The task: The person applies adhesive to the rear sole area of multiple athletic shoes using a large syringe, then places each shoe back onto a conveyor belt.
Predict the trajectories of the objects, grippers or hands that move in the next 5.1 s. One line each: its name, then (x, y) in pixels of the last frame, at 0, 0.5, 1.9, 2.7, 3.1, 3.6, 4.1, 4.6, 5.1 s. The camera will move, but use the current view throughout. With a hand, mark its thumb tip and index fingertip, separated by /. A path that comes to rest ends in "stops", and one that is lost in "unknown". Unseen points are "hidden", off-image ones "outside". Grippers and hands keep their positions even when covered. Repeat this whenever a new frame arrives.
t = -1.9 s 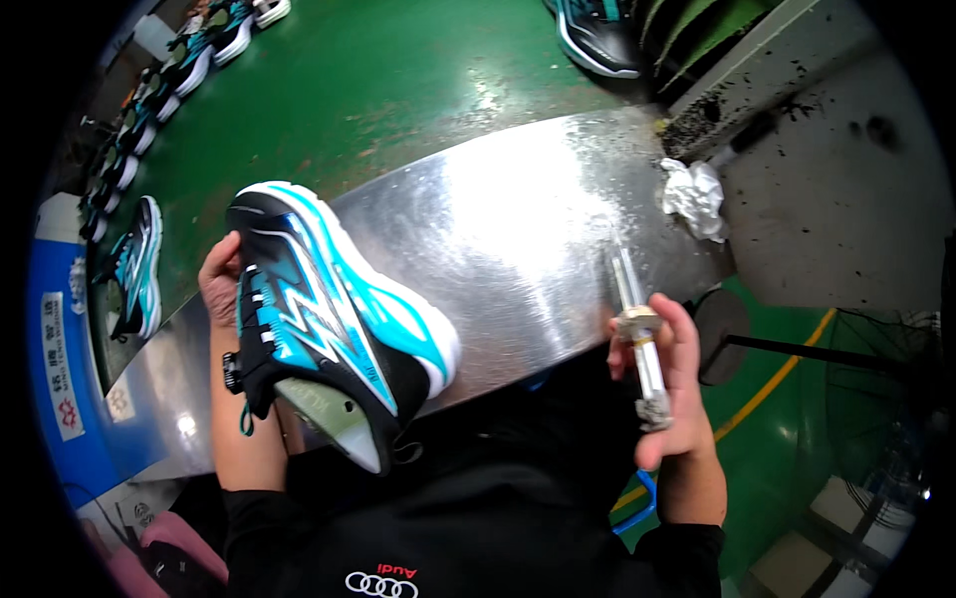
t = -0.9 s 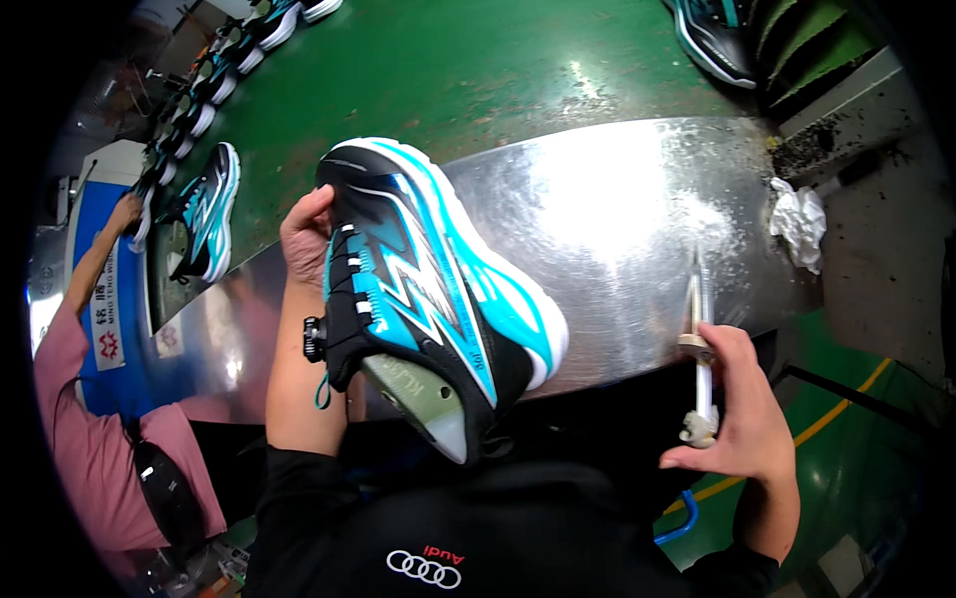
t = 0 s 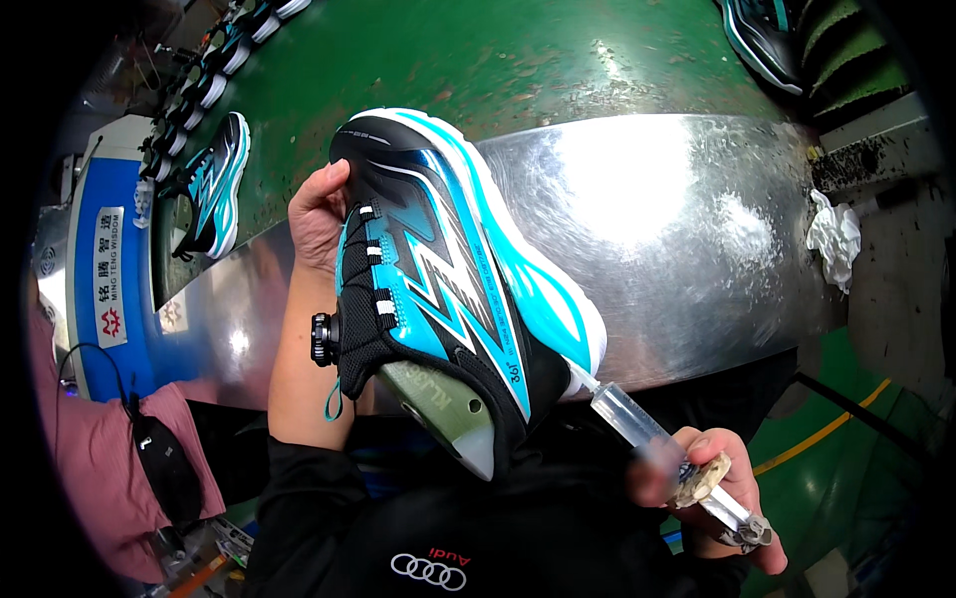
large clear syringe: (675, 463) (666, 455) (854, 454) (764, 268) (753, 259) (757, 268) (764, 278) (750, 309) (734, 337)
black and turquoise sneaker: (460, 284) (458, 286) (460, 284) (593, 313) (712, 2) stops
black and turquoise sneaker: (214, 187) (214, 187) (214, 187) (214, 187) (214, 187) (214, 187) (219, 171) (340, 221) (434, 206)
left hand: (339, 167)/(368, 153) (338, 167)/(366, 153) (342, 167)/(377, 146) (398, 401)/(448, 332) (584, 111)/(614, 135) (187, 236)/(220, 235) (186, 227)/(195, 232) (295, 315)/(327, 343) (324, 136)/(342, 145)
right hand: (784, 561)/(681, 455) (781, 556)/(674, 444) (794, 587)/(873, 445) (683, 346)/(776, 254) (678, 336)/(768, 242) (674, 337)/(767, 250) (679, 337)/(771, 251) (675, 397)/(758, 292) (674, 418)/(737, 314)

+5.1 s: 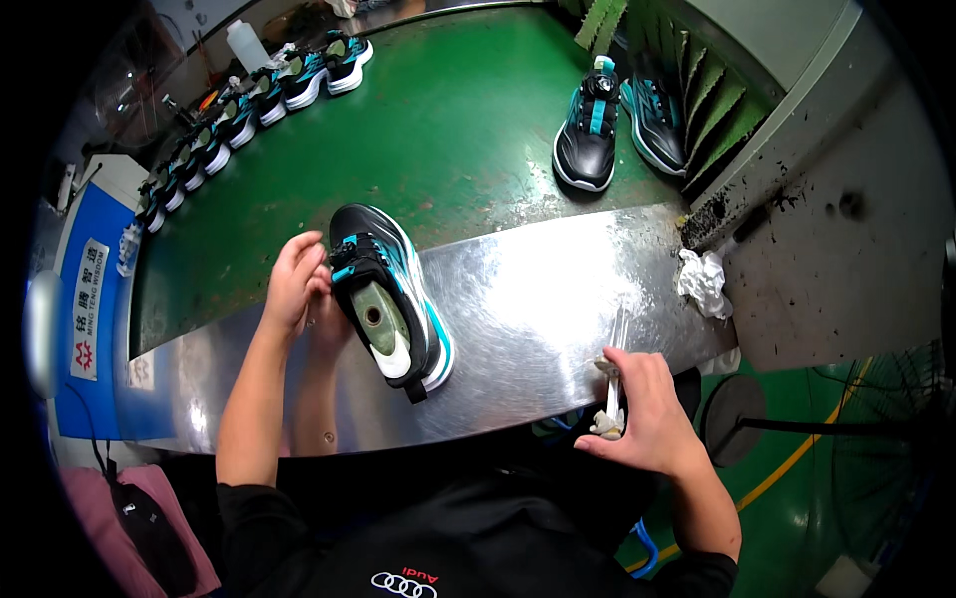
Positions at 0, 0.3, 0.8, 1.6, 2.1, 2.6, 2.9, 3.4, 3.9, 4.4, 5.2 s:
large clear syringe: (615, 368) (608, 364) (637, 386) (524, 436) (525, 423) (554, 407) (551, 403) (551, 402) (544, 411) (544, 428) (560, 466)
black and turquoise sneaker: (388, 299) (391, 295) (407, 332) (453, 388) (448, 381) (436, 371) (420, 363) (406, 356) (393, 345) (399, 343) (402, 339)
left hand: (313, 237)/(323, 246) (347, 208)/(353, 221) (343, 287)/(364, 225) (388, 415)/(389, 307) (386, 405)/(383, 299) (367, 377)/(368, 274) (346, 355)/(362, 262) (328, 323)/(355, 244) (320, 295)/(363, 242) (314, 278)/(364, 251) (312, 250)/(356, 236)
right hand: (583, 440)/(613, 350) (581, 438)/(610, 342) (716, 512)/(641, 342) (746, 558)/(528, 413) (763, 541)/(537, 397) (764, 515)/(554, 398) (739, 509)/(560, 385) (721, 502)/(562, 384) (699, 508)/(548, 393) (670, 519)/(552, 417) (670, 546)/(566, 462)

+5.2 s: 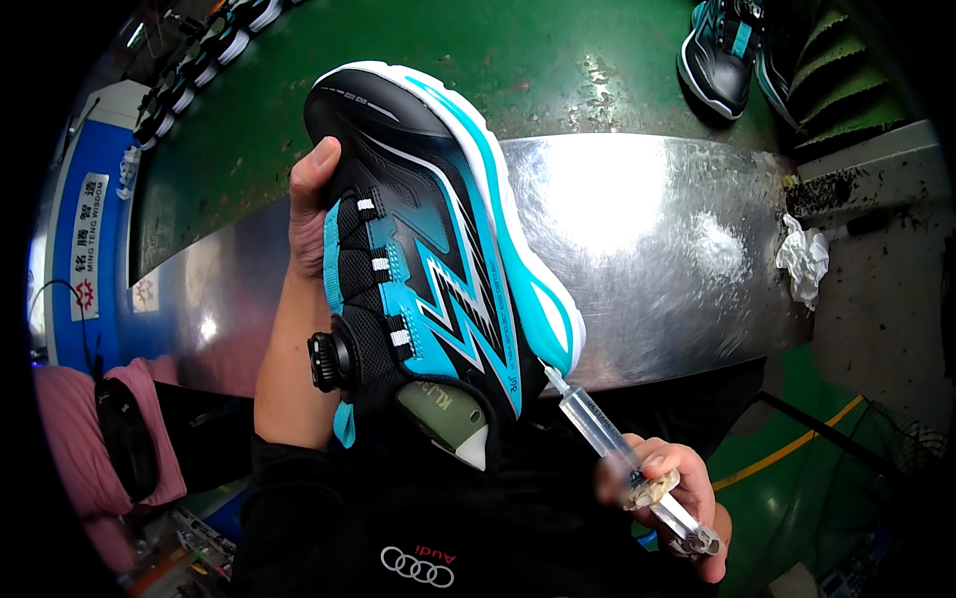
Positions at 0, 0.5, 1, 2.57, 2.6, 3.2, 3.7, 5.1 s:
large clear syringe: (630, 469) (626, 457) (615, 437) (595, 486) (595, 490) (679, 588) (702, 566) (650, 516)
black and turquoise sneaker: (441, 262) (436, 267) (396, 279) (450, 336) (450, 334) (515, 339) (556, 330) (569, 291)
left hand: (319, 137)/(387, 116) (333, 127)/(398, 110) (284, 185)/(321, 177) (406, 482)/(442, 398) (409, 481)/(447, 400) (529, 467)/(575, 438) (601, 427)/(632, 409) (643, 404)/(678, 366)
right hand: (719, 584)/(642, 470) (715, 567)/(638, 457) (676, 562)/(608, 428) outside/(591, 469) outside/(592, 475) outside/(679, 578) outside/(691, 588) (572, 571)/(632, 535)

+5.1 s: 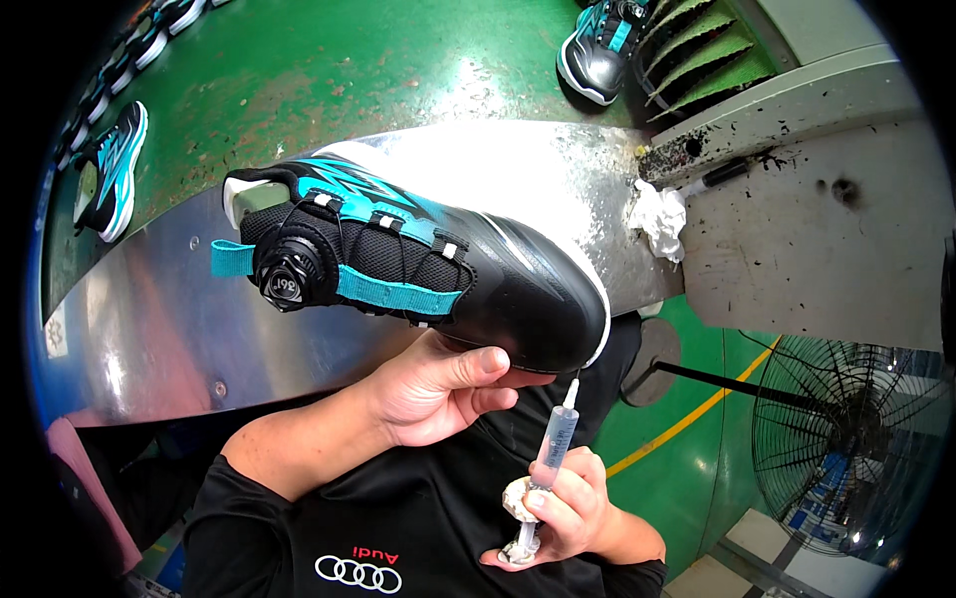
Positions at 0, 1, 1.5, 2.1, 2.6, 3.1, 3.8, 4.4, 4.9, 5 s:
large clear syringe: (544, 475) (562, 336) (586, 302) (609, 298) (603, 308) (587, 377) (510, 378) (516, 391) (666, 403) (699, 385)
black and turquoise sneaker: (411, 262) (275, 296) (287, 267) (286, 266) (277, 287) (289, 291) (291, 294) (293, 296) (297, 290) (296, 288)
left hand: (498, 358)/(531, 322) (153, 304)/(174, 259) (191, 164)/(202, 178) (195, 163)/(228, 154) (173, 177)/(204, 168) (170, 197)/(193, 176) unknown
right hand: (486, 547)/(526, 494) (503, 447)/(565, 330) (533, 409)/(595, 286) (598, 397)/(630, 277) (596, 406)/(631, 282) (643, 473)/(597, 356) (667, 420)/(516, 363) (677, 439)/(517, 380) (703, 513)/(685, 402) (724, 501)/(715, 387)

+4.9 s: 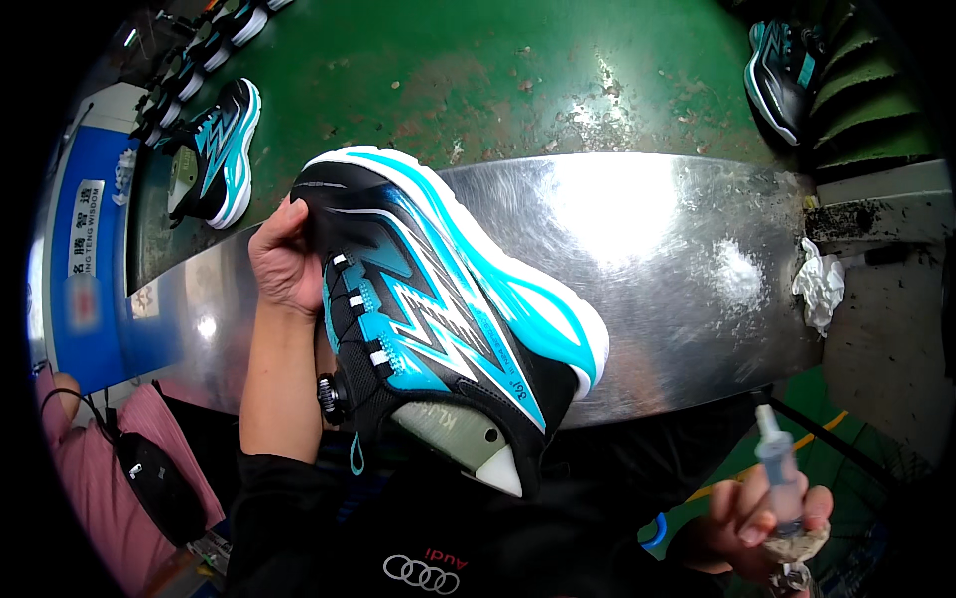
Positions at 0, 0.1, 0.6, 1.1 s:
large clear syringe: (786, 508) (815, 495) (746, 329) (744, 317)
black and turquoise sneaker: (444, 314) (443, 312) (435, 304) (661, 136)
left hand: (288, 212)/(313, 178) (291, 210)/(317, 176) (289, 299)/(320, 256) (561, 232)/(588, 199)
right hand: outside/(801, 516) outside/(826, 503) (667, 409)/(757, 315) (669, 380)/(755, 299)

